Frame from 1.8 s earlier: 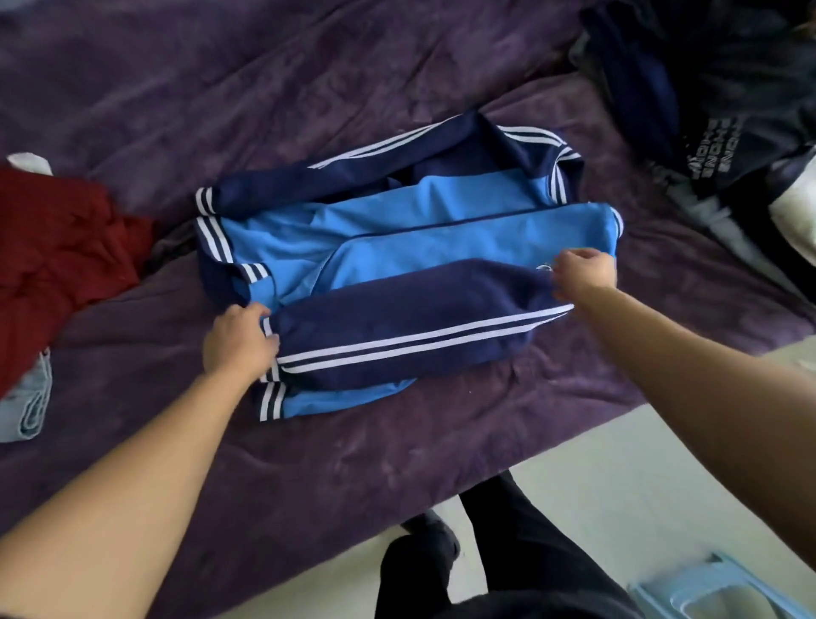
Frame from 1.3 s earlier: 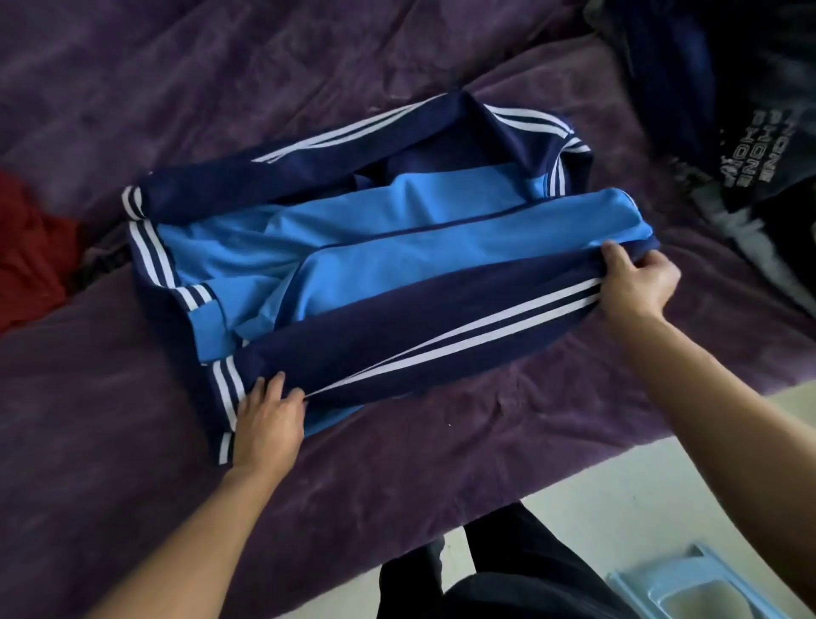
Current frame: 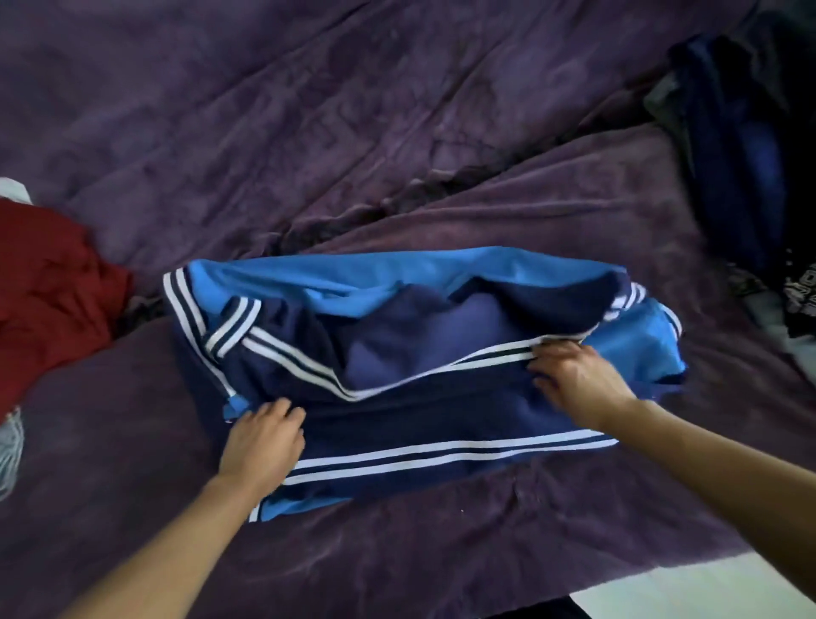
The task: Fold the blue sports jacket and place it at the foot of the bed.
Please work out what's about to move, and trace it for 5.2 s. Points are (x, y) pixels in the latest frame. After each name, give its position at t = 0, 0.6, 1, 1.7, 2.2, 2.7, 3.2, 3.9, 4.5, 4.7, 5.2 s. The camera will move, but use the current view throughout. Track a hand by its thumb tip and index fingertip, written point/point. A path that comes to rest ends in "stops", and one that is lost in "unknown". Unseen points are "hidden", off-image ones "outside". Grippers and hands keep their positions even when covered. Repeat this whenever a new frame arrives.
blue sports jacket: (414, 370) (413, 362) (408, 369) (305, 415) (331, 403) (349, 384) (377, 395) (179, 441) (217, 417) (211, 426) (262, 570)
left hand: (289, 436)/(287, 433) (233, 311)/(219, 305) (377, 367)/(381, 334) (163, 432)/(162, 397) (363, 300)/(344, 267) (338, 314)/(331, 270) (423, 298)/(452, 298) (132, 331)/(152, 311) (294, 373)/(324, 315) (268, 374)/(330, 348) (269, 433)/(281, 427)
right hand: (540, 374)/(531, 366) (576, 260)/(590, 247) (609, 298)/(641, 310) (327, 403)/(338, 373) (420, 465)/(438, 427) (380, 470)/(388, 441) (451, 429)/(478, 399) (186, 516)/(192, 490) (274, 447)/(313, 440) (280, 461)/(303, 462) (365, 589)/(389, 542)

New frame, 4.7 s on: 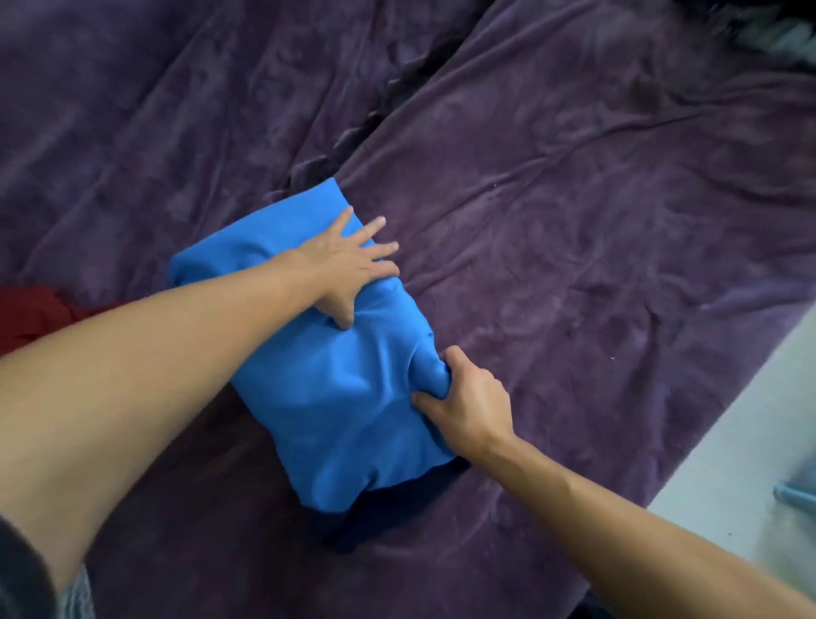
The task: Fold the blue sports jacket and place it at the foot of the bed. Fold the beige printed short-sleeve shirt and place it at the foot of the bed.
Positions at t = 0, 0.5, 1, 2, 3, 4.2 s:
blue sports jacket: (331, 364) (529, 393) outside outside outside hidden
left hand: (346, 321)/(395, 267) (408, 321)/(418, 307) outside outside outside unknown
right hand: (413, 391)/(440, 376) (616, 409)/(609, 347) outside outside outside outside

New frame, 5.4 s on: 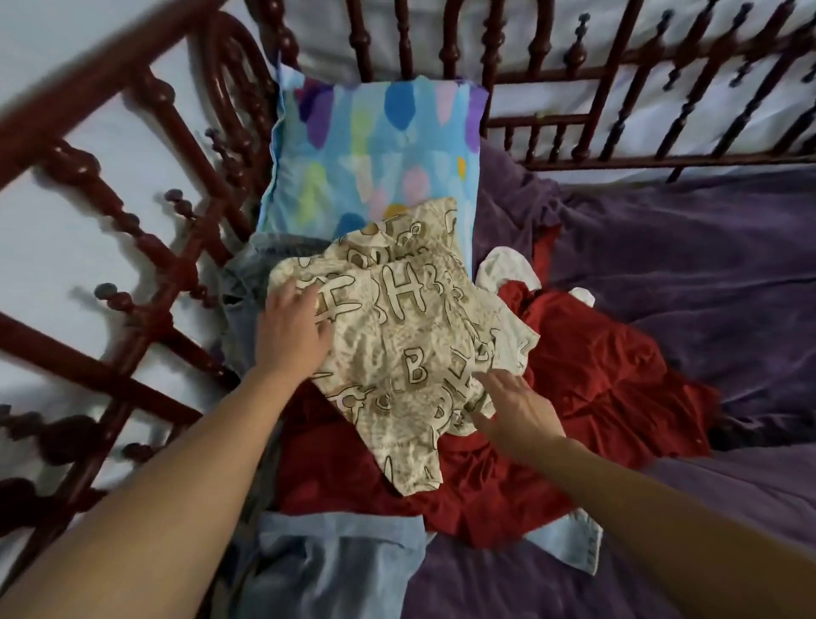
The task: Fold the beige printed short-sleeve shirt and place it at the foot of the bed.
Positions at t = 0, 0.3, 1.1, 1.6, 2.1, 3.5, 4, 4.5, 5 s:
beige printed short-sleeve shirt: (402, 338) (398, 336) (503, 529) (506, 516) (543, 557) hidden outside outside outside
left hand: (325, 319)/(316, 281) (328, 345)/(323, 352) outside (588, 550)/(588, 531) outside/(500, 618) unknown
right hand: (470, 409)/(473, 368) (441, 373)/(441, 370) outside (672, 526)/(667, 469) (696, 610)/outside unknown

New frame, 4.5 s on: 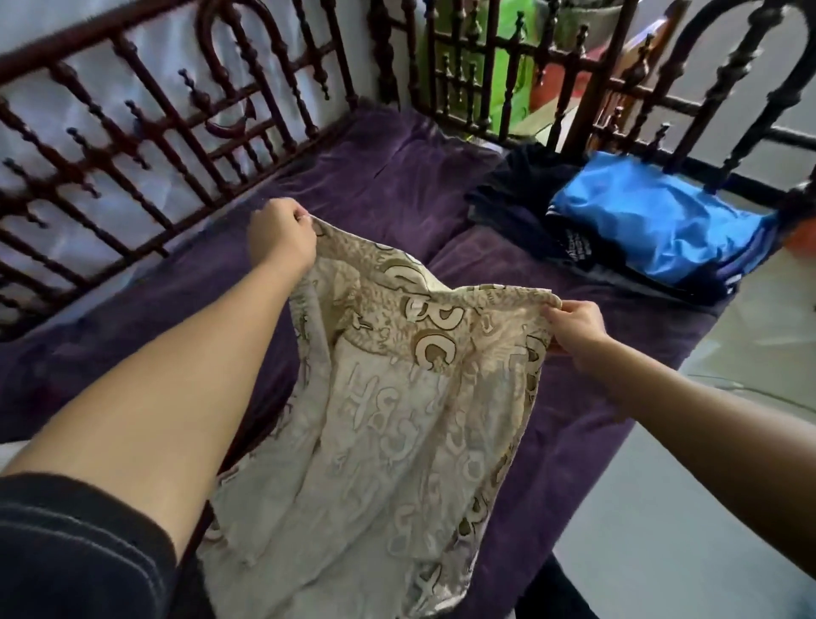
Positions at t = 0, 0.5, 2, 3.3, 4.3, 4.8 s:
beige printed short-sleeve shirt: (376, 428) (451, 394) (433, 431) (394, 403) (404, 408) (413, 404)
left hand: (299, 213)/(306, 218) (418, 255)/(420, 253) (320, 506)/(305, 495) (293, 470)/(279, 468) (381, 521)/(353, 520) (460, 528)/(447, 518)
right hand: (541, 311)/(534, 320) (571, 307)/(576, 316) (422, 332)/(423, 323) (406, 382)/(401, 375) (496, 377)/(512, 344) (572, 392)/(550, 376)

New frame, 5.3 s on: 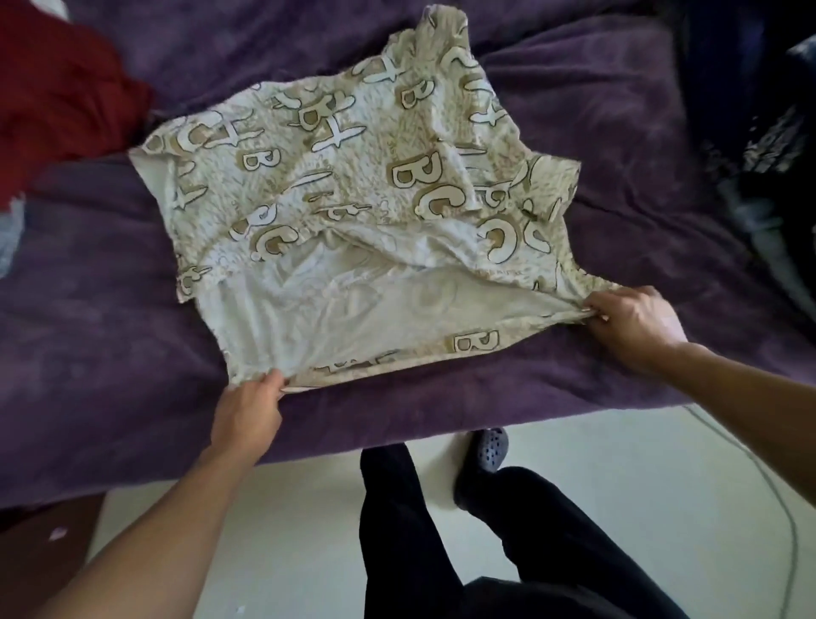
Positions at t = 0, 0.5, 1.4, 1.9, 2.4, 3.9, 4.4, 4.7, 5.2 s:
beige printed short-sleeve shirt: (376, 230) (367, 237) (386, 181) (434, 170) (396, 162) (403, 210) (402, 211) (390, 204) (386, 198)
left hand: (262, 404)/(274, 391) (159, 443)/(177, 414) (494, 168)/(525, 147) (536, 175)/(518, 176) (399, 222)/(399, 222) (360, 355)/(363, 315) (336, 377)/(345, 356) (331, 366)/(325, 346) (293, 373)/(292, 352)
right hand: (595, 319)/(596, 313) (573, 313)/(582, 312) (555, 242)/(548, 252) (642, 193)/(615, 204) (578, 88)/(561, 98) (561, 282)/(570, 287) (579, 267)/(588, 271) (408, 143)/(420, 141) (525, 200)/(538, 204)

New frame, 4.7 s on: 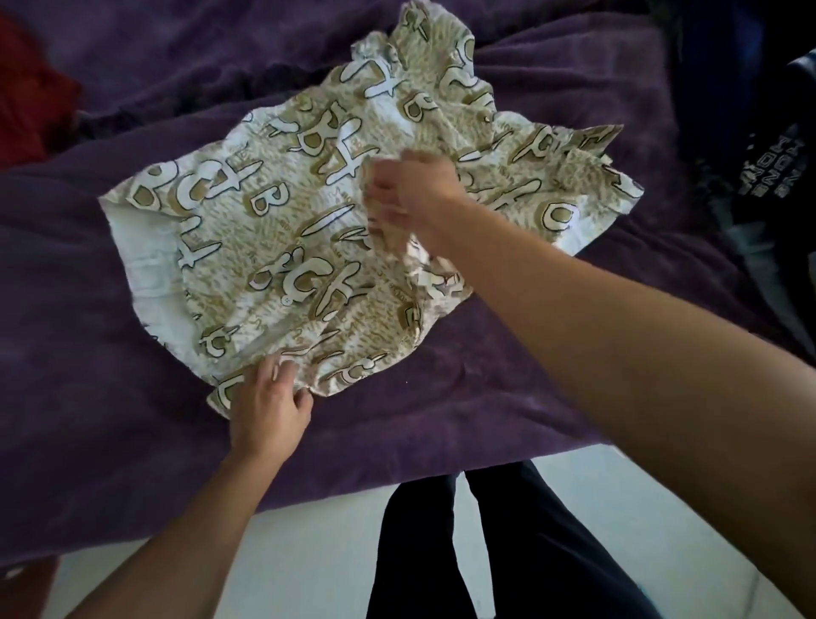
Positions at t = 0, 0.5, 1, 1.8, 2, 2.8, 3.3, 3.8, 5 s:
beige printed short-sleeve shirt: (357, 230) (354, 218) (354, 196) (331, 170) (338, 167) (341, 161) (337, 189) (301, 146) (260, 190)
left hand: (297, 407)/(289, 384) (254, 414)/(254, 390) (207, 348)/(211, 342) (257, 193)/(242, 170) (263, 192)/(246, 163) (271, 120)/(284, 115) (431, 196)/(423, 176) (227, 167)/(229, 161) (272, 196)/(275, 167)
right hand: (374, 167)/(390, 160) (508, 221)/(522, 225) (473, 152)/(486, 166) (392, 79)/(398, 57) (432, 61)/(450, 46) (483, 161)/(452, 159) (529, 156)/(576, 125) (428, 82)/(441, 81) (342, 133)/(394, 127)

